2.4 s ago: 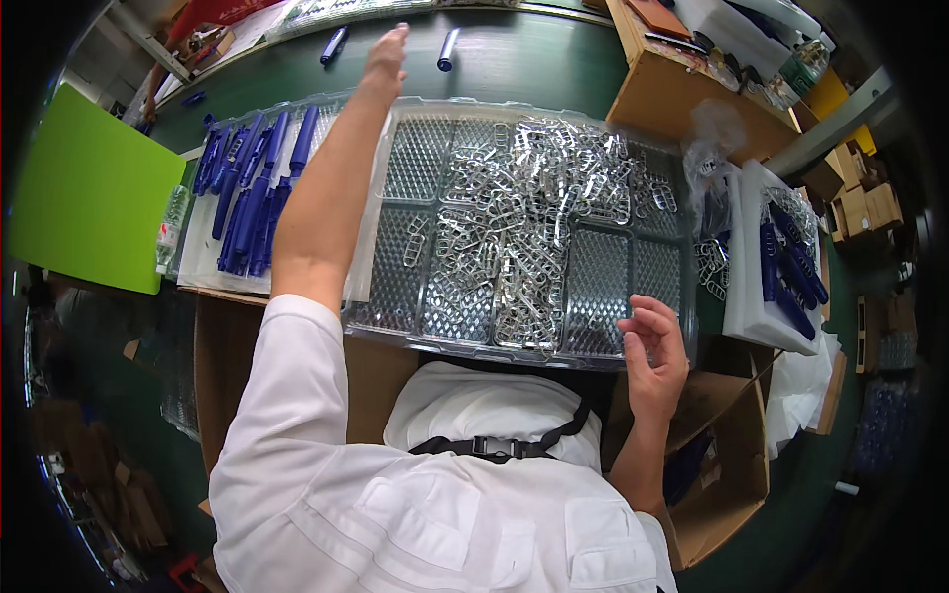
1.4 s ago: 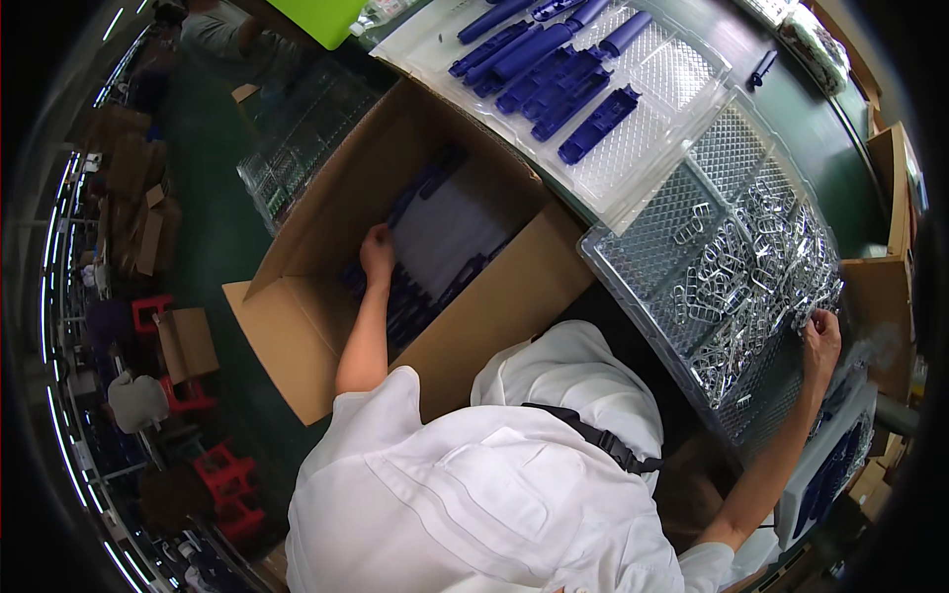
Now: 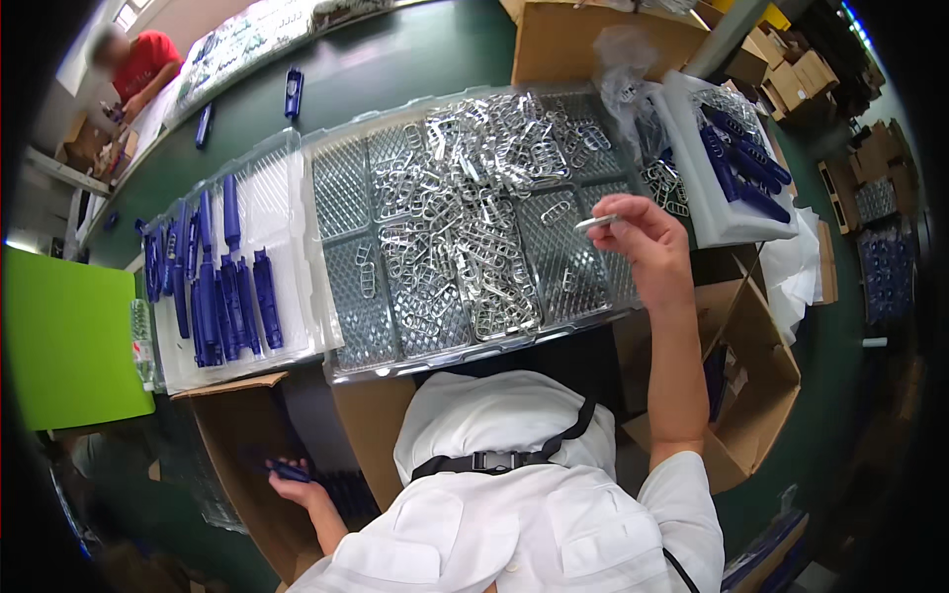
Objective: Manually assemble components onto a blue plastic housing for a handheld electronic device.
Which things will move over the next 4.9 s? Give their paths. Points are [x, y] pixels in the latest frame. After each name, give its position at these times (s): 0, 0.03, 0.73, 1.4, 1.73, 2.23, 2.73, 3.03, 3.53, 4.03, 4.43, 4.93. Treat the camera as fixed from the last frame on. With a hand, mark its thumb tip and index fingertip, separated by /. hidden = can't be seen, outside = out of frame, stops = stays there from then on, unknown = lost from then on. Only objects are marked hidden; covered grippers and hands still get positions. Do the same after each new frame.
blue plastic housing shell: [282, 470] [261, 461] [555, 309] [512, 322] [544, 311] [549, 307] [558, 310] [562, 302] [575, 323] [559, 310] [491, 214] [302, 76]
chrome button frame: [596, 222] [602, 228] [607, 409] [615, 331] [555, 342] [540, 334] [553, 324] [556, 319] [567, 325] [572, 315] [504, 204] hidden
left hand: [266, 460]/[272, 447] [256, 464]/[261, 450] [601, 405]/[587, 368] [519, 378]/[522, 328] [537, 361]/[543, 317] [539, 355]/[548, 318] [550, 349]/[549, 324] [551, 322]/[555, 326] [545, 365]/[548, 316] [547, 354]/[530, 307] [483, 244]/[466, 213] [238, 84]/[245, 80]
right hand: [618, 217]/[610, 205] [620, 224]/[613, 215] [615, 406]/[608, 415] [630, 323]/[648, 308] [573, 322]/[577, 307] [559, 309]/[563, 302] [562, 308]/[585, 257] [560, 306]/[577, 281] [590, 322]/[604, 286] [597, 293]/[595, 252] [598, 271]/[598, 235] [616, 239]/[615, 215]

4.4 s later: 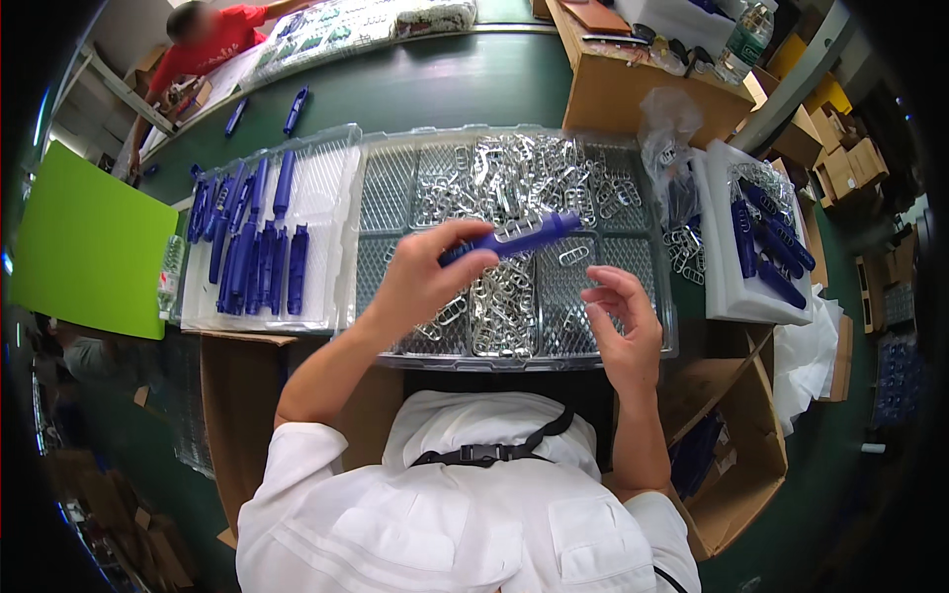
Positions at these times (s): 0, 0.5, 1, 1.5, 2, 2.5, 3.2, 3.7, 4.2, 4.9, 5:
blue plastic housing shell: [509, 239] [368, 79] stops
blue plastic housing shell: hidden hidden hidden hidden hidden [301, 450] [453, 346] [529, 371] [526, 371] [535, 365] [534, 365]
chrome button frame: hidden hidden hidden [593, 200] [603, 262] [609, 275] [614, 331] [534, 373] stops
left hand: [492, 261]/[484, 232] [309, 75]/[316, 72] [223, 379]/[237, 384] [348, 460]/[342, 458] [346, 474]/[343, 473] [323, 455]/[315, 459] [435, 368]/[469, 324] [501, 395]/[540, 353] [506, 399]/[536, 375] [530, 377]/[531, 387] [527, 373]/[529, 386]
right hand: [593, 307]/[598, 273] [619, 282]/[623, 260] [592, 195]/[597, 187] [606, 202]/[605, 193] [619, 265]/[612, 254] [626, 277]/[621, 264] [636, 334]/[636, 316] [562, 362]/[558, 355] [545, 357]/[547, 353] [539, 362]/[559, 326] [538, 361]/[556, 330]

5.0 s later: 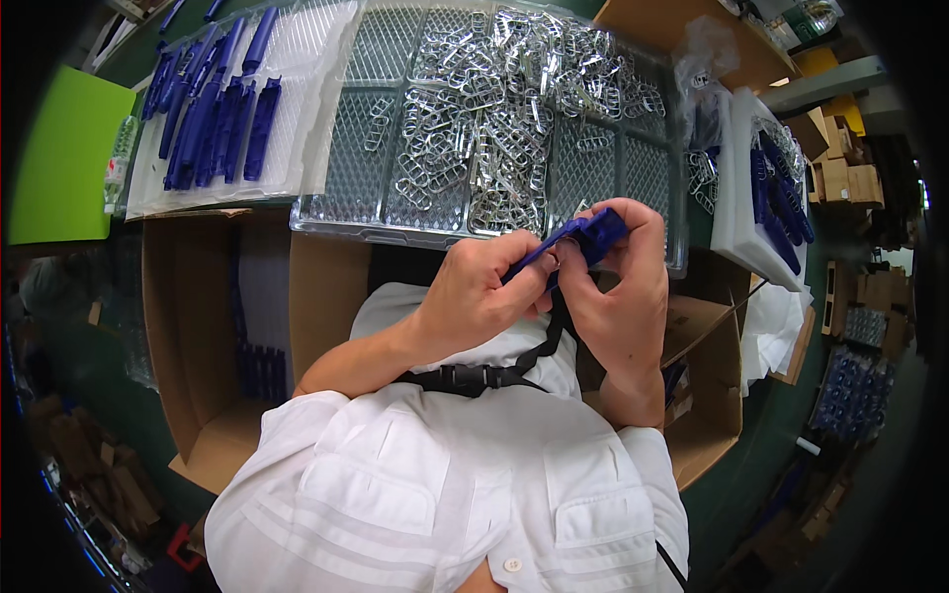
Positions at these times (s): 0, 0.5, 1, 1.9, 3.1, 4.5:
blue plastic housing shell: [559, 249] [556, 245] [552, 247] outside hidden outside
chrome button frame: [555, 258] [561, 251] [569, 244] hidden hidden hidden
left hand: [549, 259]/[545, 277] [533, 272]/[551, 243] [535, 275]/[548, 208] [470, 9]/outside [210, 352]/[213, 347] [281, 251]/[316, 243]
right hand: [565, 245]/[596, 210] [578, 231]/[598, 197] [610, 239]/[623, 205] [629, 224]/[640, 199] [620, 87]/[620, 75] [674, 127]/[672, 113]

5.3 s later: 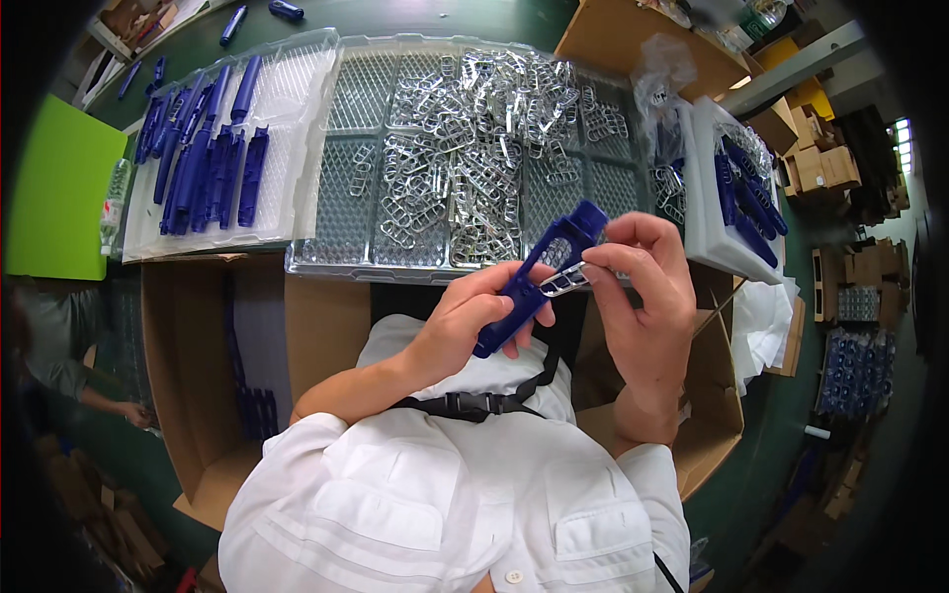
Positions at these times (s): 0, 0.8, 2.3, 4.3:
blue plastic housing shell: [538, 279] [550, 297] [551, 273] [341, 4]
chrome button frame: [565, 279] [566, 293] [548, 262] hidden
left hand: [504, 302]/[548, 272] [532, 325]/[562, 291] [534, 266]/[536, 260] outside
right hand: [595, 265]/[597, 254] [594, 274]/[598, 266] [567, 246]/[572, 220] [629, 229]/[632, 216]

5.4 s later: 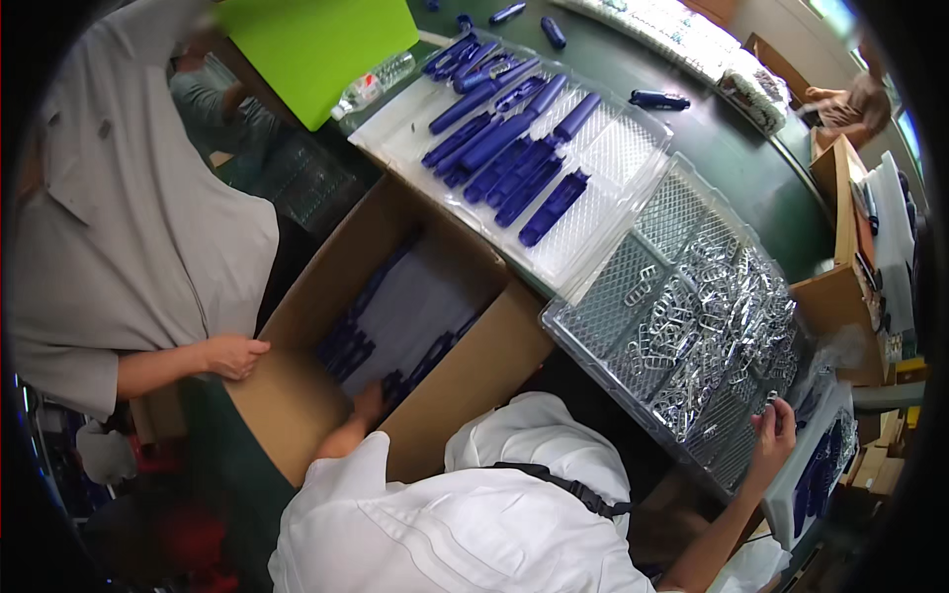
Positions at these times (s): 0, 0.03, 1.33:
chrome button frame: [771, 399] [770, 402] [742, 431]
left hand: [392, 392]/[382, 376] [393, 394]/[382, 376] [410, 292]/[448, 286]
right hand: [771, 406]/[773, 399] [772, 411]/[775, 402] [748, 441]/[754, 430]

